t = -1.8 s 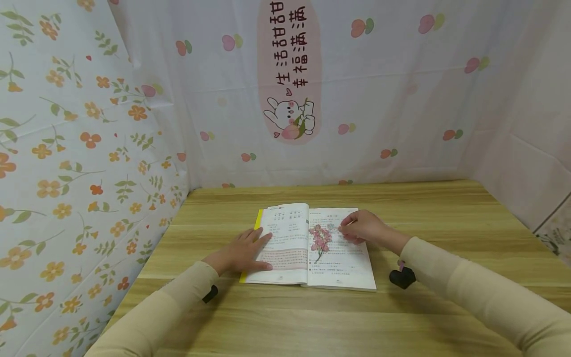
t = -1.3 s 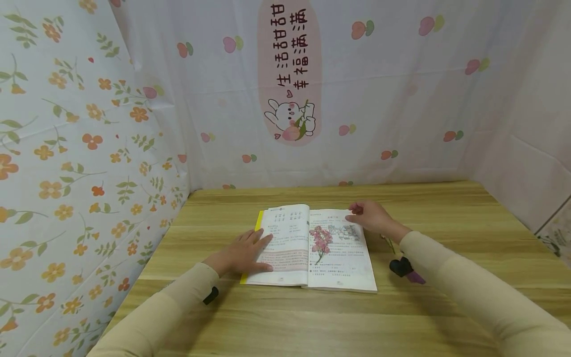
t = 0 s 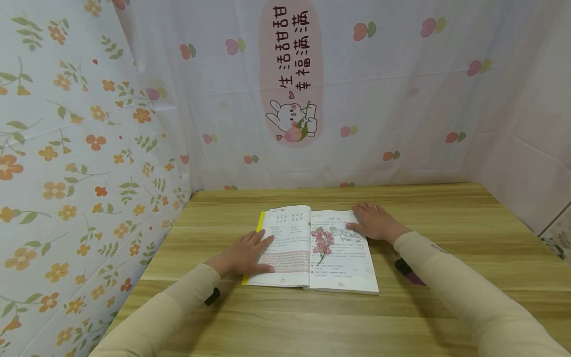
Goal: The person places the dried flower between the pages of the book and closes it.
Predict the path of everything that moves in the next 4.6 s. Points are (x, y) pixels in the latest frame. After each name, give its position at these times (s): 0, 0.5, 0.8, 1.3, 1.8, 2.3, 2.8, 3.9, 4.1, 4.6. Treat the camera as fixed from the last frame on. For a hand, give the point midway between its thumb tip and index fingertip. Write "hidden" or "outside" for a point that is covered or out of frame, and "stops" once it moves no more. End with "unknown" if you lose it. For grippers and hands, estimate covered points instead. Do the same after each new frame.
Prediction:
right hand: (353, 216) (352, 208) (357, 200) (362, 193) (341, 210) (311, 240) (298, 256) (294, 265) stops

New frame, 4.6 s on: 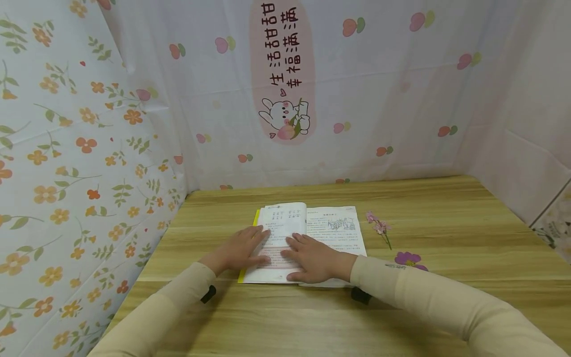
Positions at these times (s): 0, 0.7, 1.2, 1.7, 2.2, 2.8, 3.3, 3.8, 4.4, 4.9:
round purple dried flower: (410, 261) (410, 261) (410, 261) (410, 261) (410, 261) (410, 261) (408, 262) (409, 262) (408, 258) (393, 238)
right hand: (287, 266) (286, 267) (297, 254) (335, 237) (386, 229) (418, 248) (418, 259) (418, 262) (416, 253) (401, 236)

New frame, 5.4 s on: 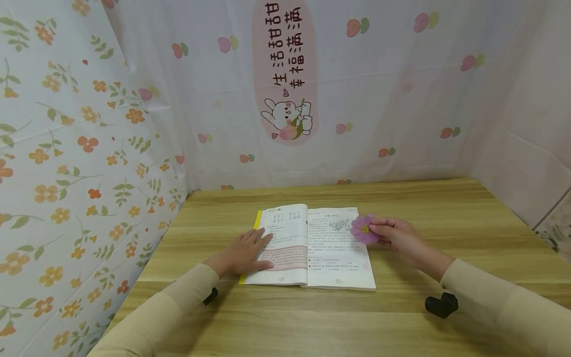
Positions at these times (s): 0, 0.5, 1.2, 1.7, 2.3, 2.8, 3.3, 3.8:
round purple dried flower: (365, 229) (337, 231) (324, 242) (321, 244) stops
right hand: (372, 227) (343, 225) (329, 237) (326, 238) (338, 225) (343, 214) (347, 213) (348, 214)

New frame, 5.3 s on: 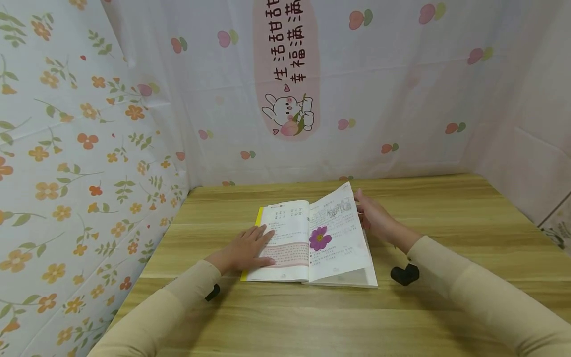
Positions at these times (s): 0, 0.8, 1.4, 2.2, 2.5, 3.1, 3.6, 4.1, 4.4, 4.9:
left hand: (277, 247) (277, 247) (272, 247) (264, 234) (261, 227) (278, 239) unknown
right hand: (356, 193) (313, 233) (297, 248) (293, 257) (291, 258) unknown

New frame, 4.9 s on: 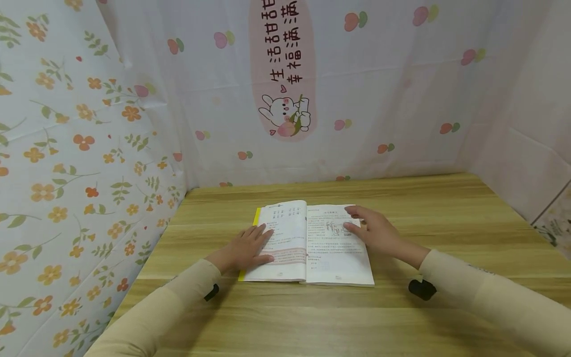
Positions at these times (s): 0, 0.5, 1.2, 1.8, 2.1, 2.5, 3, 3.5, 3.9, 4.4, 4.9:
pale pink dried flower sprig: (379, 223) (379, 223) (379, 223) (378, 222) (379, 222) (379, 222) (378, 216) (350, 222) (335, 227) (322, 232) (315, 234)
right hand: (348, 218) (382, 213) (387, 222) (385, 226) (385, 228) (388, 225) (386, 215) (363, 216) (343, 223) (331, 229) (323, 233)

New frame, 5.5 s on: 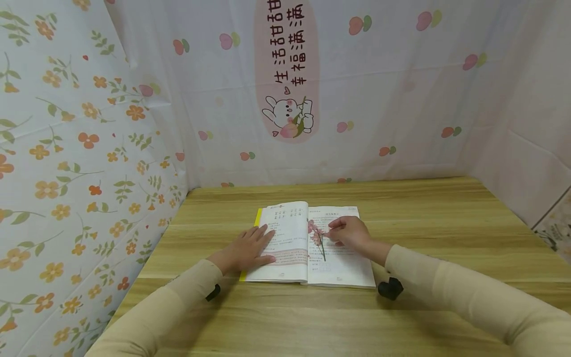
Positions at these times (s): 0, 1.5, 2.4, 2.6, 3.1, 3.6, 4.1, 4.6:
book with yellow cover: (308, 244) (308, 244) (309, 244) (309, 242) (310, 241) (314, 239) (329, 240) (338, 240)
left hand: (277, 246) (278, 246) (278, 238) (278, 234) (274, 217) (289, 204) (317, 203) (339, 199)
right hand: (331, 233) (361, 249) stops

